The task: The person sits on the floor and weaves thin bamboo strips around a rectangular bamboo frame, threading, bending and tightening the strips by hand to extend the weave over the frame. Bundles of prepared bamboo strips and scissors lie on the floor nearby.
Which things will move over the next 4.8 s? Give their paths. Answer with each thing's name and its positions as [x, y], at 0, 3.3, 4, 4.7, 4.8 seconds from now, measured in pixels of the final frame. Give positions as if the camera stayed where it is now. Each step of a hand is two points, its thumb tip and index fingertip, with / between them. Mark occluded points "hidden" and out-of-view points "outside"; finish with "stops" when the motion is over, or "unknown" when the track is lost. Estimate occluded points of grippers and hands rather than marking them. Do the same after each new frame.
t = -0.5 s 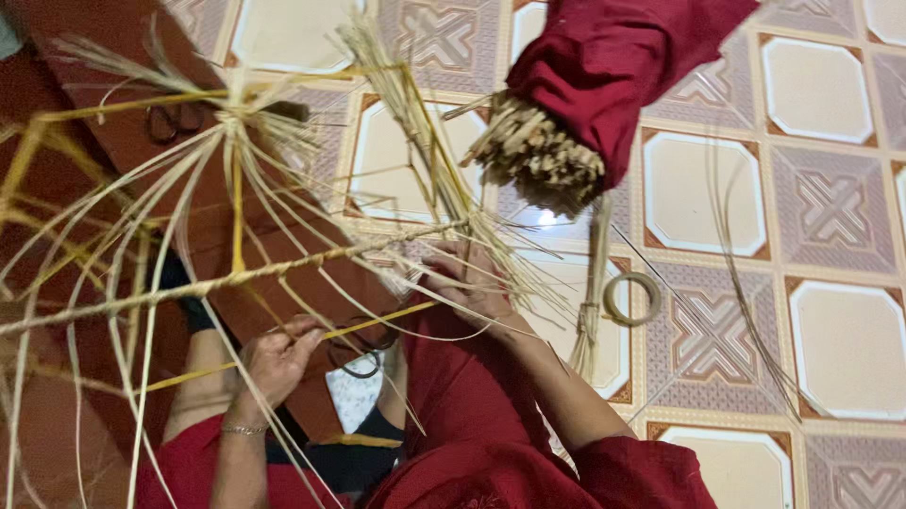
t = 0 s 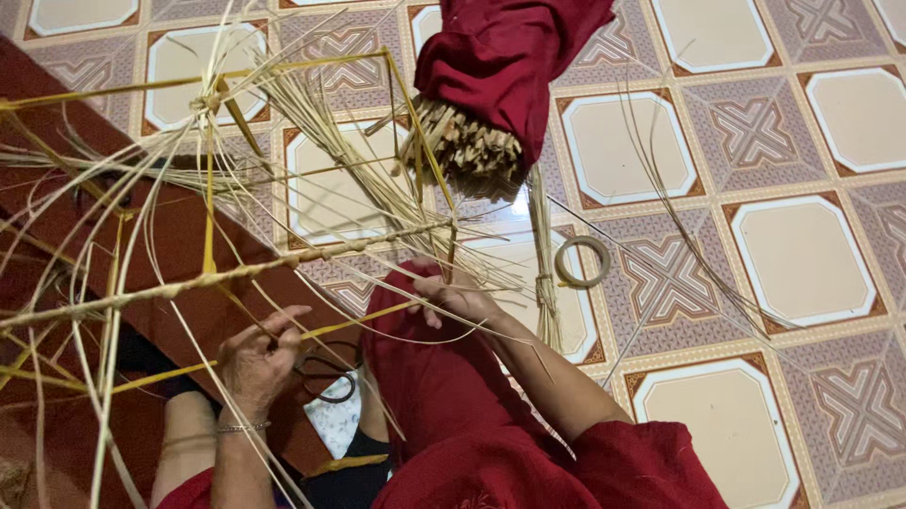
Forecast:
bare yellow box frame: [50, 304] outside [95, 276] [119, 289] [135, 287]
left hand: [286, 330]/[299, 309] [81, 277]/[80, 289] [343, 271]/[340, 262] [132, 413]/[93, 421] [151, 415]/[144, 410]

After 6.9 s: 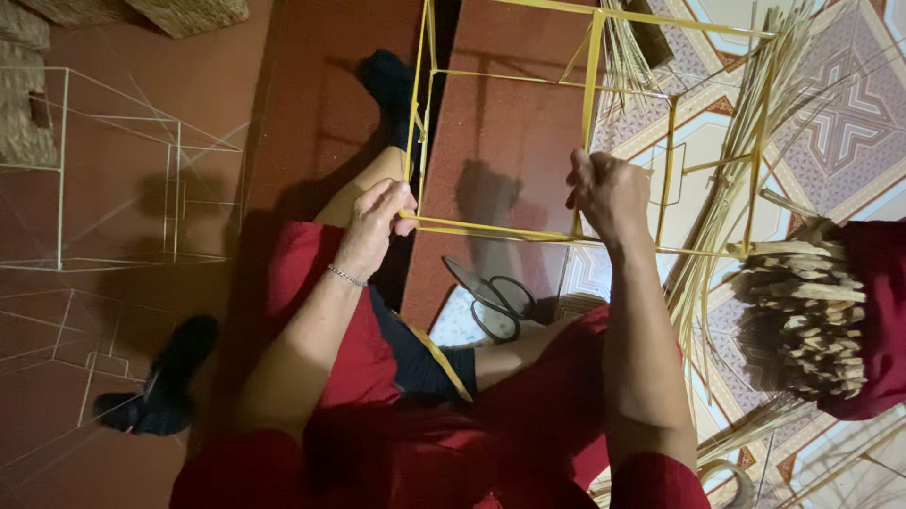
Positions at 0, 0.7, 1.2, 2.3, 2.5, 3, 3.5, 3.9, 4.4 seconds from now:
bare yellow box frame: [583, 127] [569, 125] [563, 124] [571, 125] stops
left hand: [400, 185]/[407, 202] [557, 97]/[554, 96] [580, 13]/[582, 21] [554, 166]/[544, 172] [538, 174]/[529, 177] [399, 63]/[403, 70] [400, 50]/[398, 59] [410, 15]/[415, 31] outside/[417, 1]
right hand: [576, 155]/[574, 182] [531, 209]/[542, 225] [532, 210]/[543, 230] [532, 204]/[546, 198] [536, 200]/[547, 212] [542, 198]/[548, 220] stops

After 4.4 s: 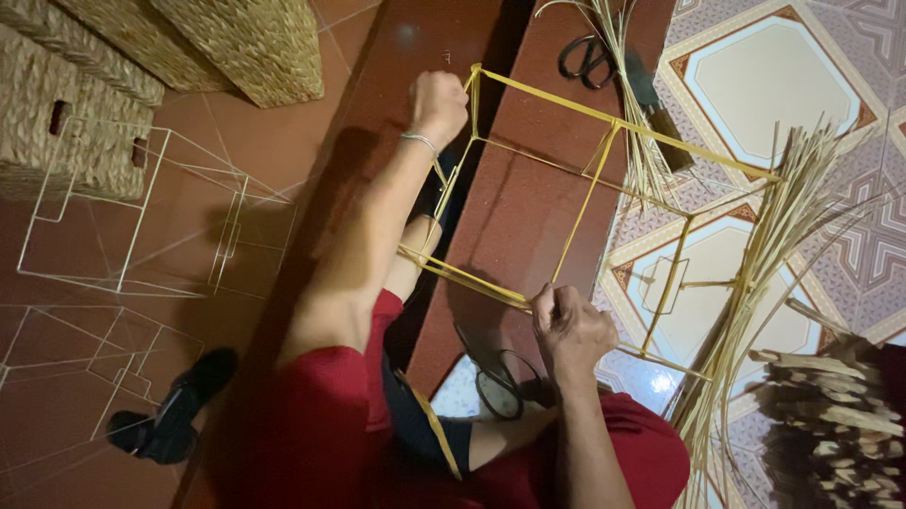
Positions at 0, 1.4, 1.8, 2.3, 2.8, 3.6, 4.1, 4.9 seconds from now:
bare yellow box frame: [587, 212] [579, 218] [586, 226] [585, 216] [587, 216] [588, 219] [594, 220] [614, 229]
left hand: [462, 96]/[462, 100] [593, 115]/[583, 121] [527, 112]/[528, 70] [424, 172]/[426, 161] [440, 166]/[436, 160] [449, 178]/[448, 176] [456, 201]/[455, 189] [469, 112]/[470, 108]
right hand: [553, 289]/[557, 310] [546, 296]/[551, 309] [547, 292]/[552, 308] [546, 282]/[558, 307] [549, 283]/[557, 311] [549, 286]/[559, 315] [564, 291]/[569, 318] [597, 304]/[611, 338]

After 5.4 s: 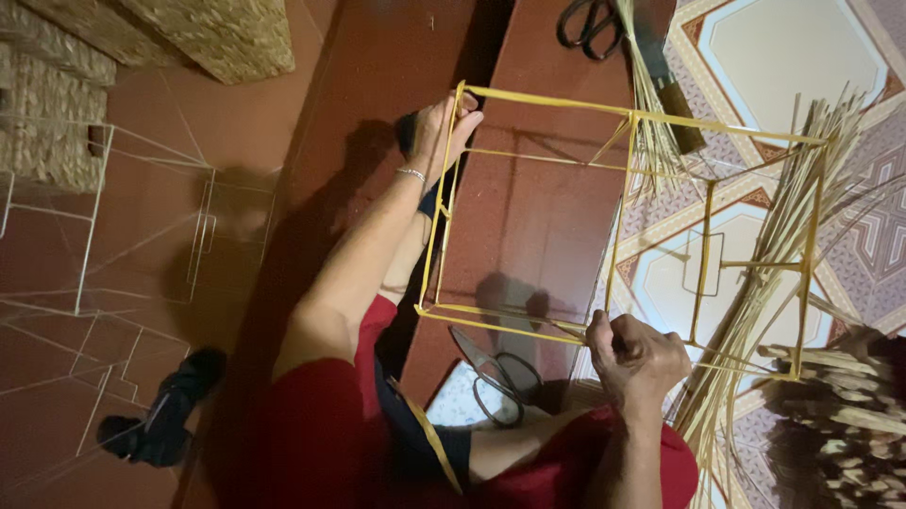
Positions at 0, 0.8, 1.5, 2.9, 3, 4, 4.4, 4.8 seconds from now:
bare yellow box frame: [619, 229] [618, 229] [614, 229] [611, 232] [612, 228] [607, 221] [590, 214] [593, 214]
left hand: [473, 115]/[468, 105] [464, 128]/[463, 131] [460, 138]/[456, 126] [436, 305]/[434, 296] [438, 296]/[439, 290] [429, 274]/[425, 280] [425, 256]/[421, 243] [438, 290]/[420, 278]
right hand: [602, 312]/[617, 350] [606, 312]/[614, 349] [601, 317]/[617, 352] [612, 299]/[617, 298] [612, 298]/[616, 299] [741, 353]/[757, 344] [714, 328]/[730, 316] [635, 330]/[659, 334]

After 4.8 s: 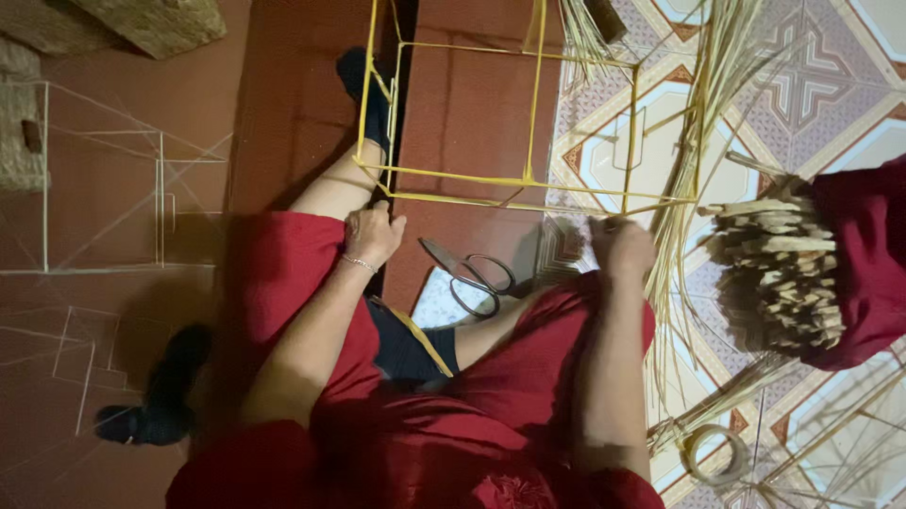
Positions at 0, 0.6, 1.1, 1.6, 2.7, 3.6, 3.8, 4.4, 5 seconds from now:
bare yellow box frame: [531, 106] [528, 102] [527, 103] [530, 149] [522, 117] stops
flat tan weaving strip: [420, 336] [420, 336] [420, 336] [420, 336] [494, 250] [514, 245] [506, 242] [501, 248] [458, 243]
left hand: [404, 217]/[385, 210] [465, 223]/[467, 214] [518, 193]/[518, 187] [491, 216]/[483, 194] [491, 250]/[494, 243] [492, 262]/[492, 248] [500, 250]/[499, 245] [496, 251]/[489, 249] [380, 209]/[382, 206]
right hand: [591, 221]/[613, 221] [512, 192]/[512, 188] [501, 198]/[500, 191] [512, 199]/[508, 191] [514, 235]/[512, 233] [522, 243]/[528, 225] [512, 251]/[523, 229] [503, 254]/[524, 241] [570, 249]/[577, 239]

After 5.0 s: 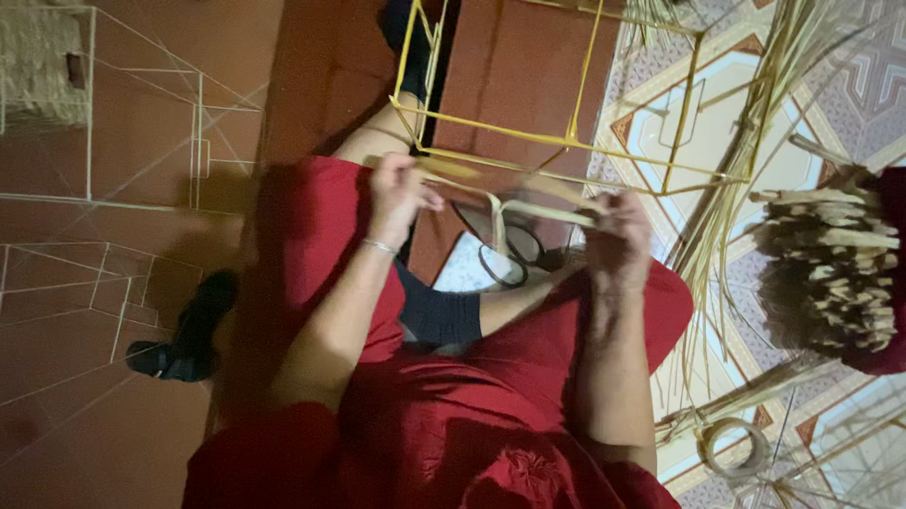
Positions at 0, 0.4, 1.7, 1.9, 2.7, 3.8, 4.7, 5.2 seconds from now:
bare yellow box frame: [580, 82] [580, 82] [580, 82] [580, 82] [580, 82] [580, 82] [568, 51] [570, 50]
flat tan weaving strip: [495, 205] [327, 139] [363, 234] [430, 280] [428, 233] [434, 116] [420, 115] [430, 137]
second flat tan weaving strip: hidden [625, 259] [447, 271] [478, 266] [429, 240] stops
left hand: [416, 167]/[417, 163] [270, 139]/[270, 136] [377, 248]/[402, 244] [445, 298]/[458, 284] [376, 209]/[391, 228] [408, 108]/[409, 103] [410, 90]/[417, 92] [417, 113]/[422, 116]
right hand: [610, 222]/[619, 212] [697, 240]/[714, 231] [471, 223]/[427, 216] [490, 219]/[463, 210] [507, 228]/[493, 234] [466, 110]/[463, 112] [451, 129]/[449, 138] [462, 148]/[457, 153]

